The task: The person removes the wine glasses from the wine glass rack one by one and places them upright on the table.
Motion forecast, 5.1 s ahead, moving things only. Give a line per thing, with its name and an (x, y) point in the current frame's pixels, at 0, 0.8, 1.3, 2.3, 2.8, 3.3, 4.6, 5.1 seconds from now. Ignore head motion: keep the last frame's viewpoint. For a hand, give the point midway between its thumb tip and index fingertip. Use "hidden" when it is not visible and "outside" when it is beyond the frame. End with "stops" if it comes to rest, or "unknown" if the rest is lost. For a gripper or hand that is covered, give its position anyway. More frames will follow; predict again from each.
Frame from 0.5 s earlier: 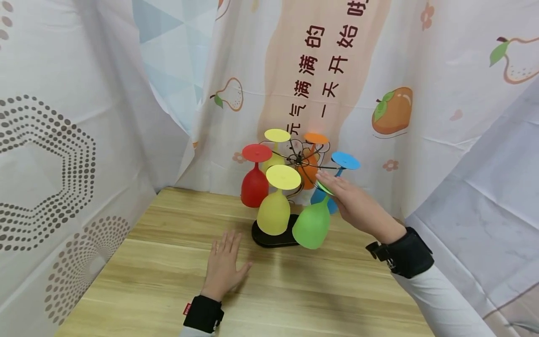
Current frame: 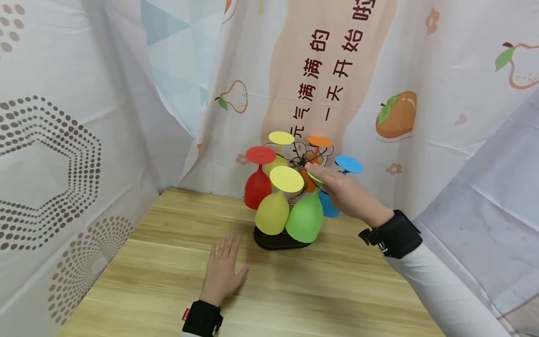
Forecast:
green plastic wine glass: (307, 213) (333, 234) (315, 258) (213, 239) (190, 234) (167, 229) stops
left hand: (247, 253) (263, 263) (318, 278) (221, 264) unknown
right hand: (322, 177) (373, 214) (352, 251) (353, 261) (360, 272) (358, 272) (359, 166) (348, 164)

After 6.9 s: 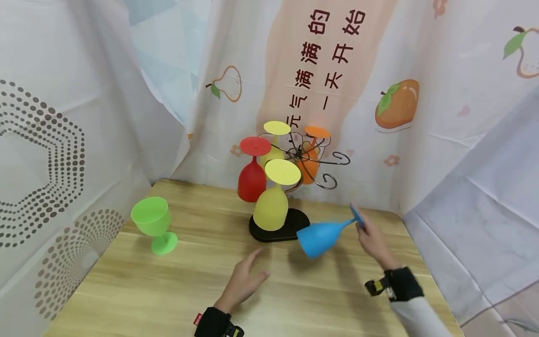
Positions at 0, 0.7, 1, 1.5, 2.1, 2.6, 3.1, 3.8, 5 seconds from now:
blue plastic wine glass: (327, 235) (286, 256) (275, 258) (146, 259) (125, 256) (125, 253) (119, 253) stops
left hand: (271, 262) (289, 265) (276, 269) (153, 281) (124, 267) (132, 264) (207, 240) (248, 253) (245, 260)
right hand: (361, 215) (324, 243) (320, 249) (370, 263) (379, 269) (375, 266) (380, 223) (337, 122) (321, 135)

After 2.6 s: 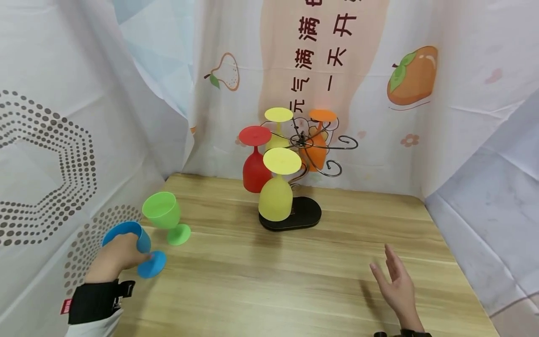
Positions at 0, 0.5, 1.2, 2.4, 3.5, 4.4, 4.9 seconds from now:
blue plastic wine glass: (135, 247) (122, 248) stops
orange plastic wine glass: (317, 145) (317, 145) (317, 145) (319, 151) (337, 164) (296, 245) (268, 248)
left hand: (144, 256) (212, 233) (254, 243) (252, 250) (253, 258) (299, 260) (273, 267)
right hand: (387, 256) (392, 211) (342, 104) (325, 119) (353, 133) (337, 230) (327, 240)

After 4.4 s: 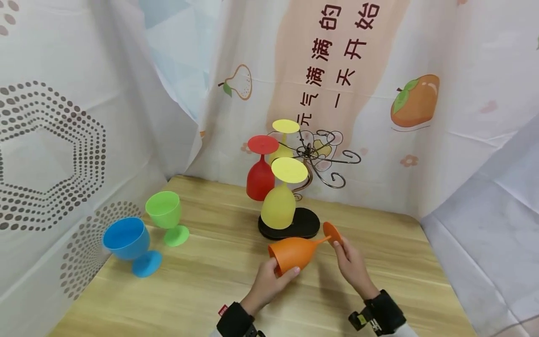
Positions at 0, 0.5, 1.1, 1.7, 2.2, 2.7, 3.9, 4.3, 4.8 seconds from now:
orange plastic wine glass: (301, 251) (276, 251) (176, 236) (172, 244) (175, 244) (176, 235) stops
yellow plastic wine glass: (280, 198) (280, 198) (280, 198) (280, 198) (280, 198) (280, 198) (284, 190) (310, 203) (303, 238)
left hand: (302, 267) (277, 272) (182, 253) (179, 254) (184, 248) (265, 165) (304, 156) (327, 170) (286, 202)
right hand: (339, 239) (329, 249) (387, 262) (390, 278) (393, 277) (378, 277) (356, 277) (356, 276) (336, 265)

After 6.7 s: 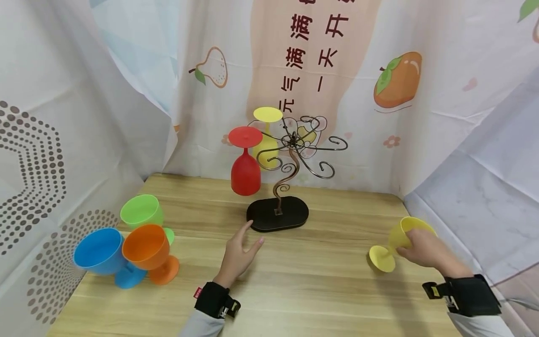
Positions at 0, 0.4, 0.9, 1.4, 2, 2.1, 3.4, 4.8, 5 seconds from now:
red plastic wine glass: (246, 168) (246, 168) (246, 168) (246, 168) (252, 165) (251, 160) (267, 222) (360, 216) (368, 222)
left hand: (262, 231) (260, 231) (241, 209) (242, 142) (252, 134) (254, 129) (233, 211) (252, 237) (250, 239)
right hand: (407, 250) (407, 249) (339, 210) (315, 224) (319, 227) (321, 229) (298, 235) (360, 230) (370, 234)

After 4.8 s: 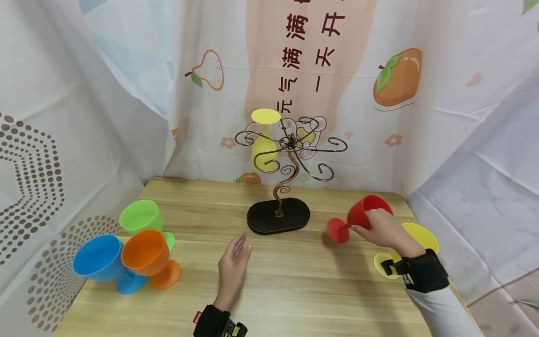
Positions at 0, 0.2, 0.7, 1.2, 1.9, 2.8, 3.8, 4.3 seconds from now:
red plastic wine glass: (361, 217) (370, 222) (370, 231) stops
yellow plastic wine glass: (265, 147) (265, 147) (265, 147) (265, 147) (265, 148) (267, 148) (241, 144) (231, 202)
left hand: (251, 240) (249, 243) (249, 244) (229, 196) (274, 112) (268, 121) (241, 110) (205, 176)
right hand: (361, 231) (371, 235) (370, 242) (366, 213) (320, 253) (324, 255) (320, 257) (303, 248)

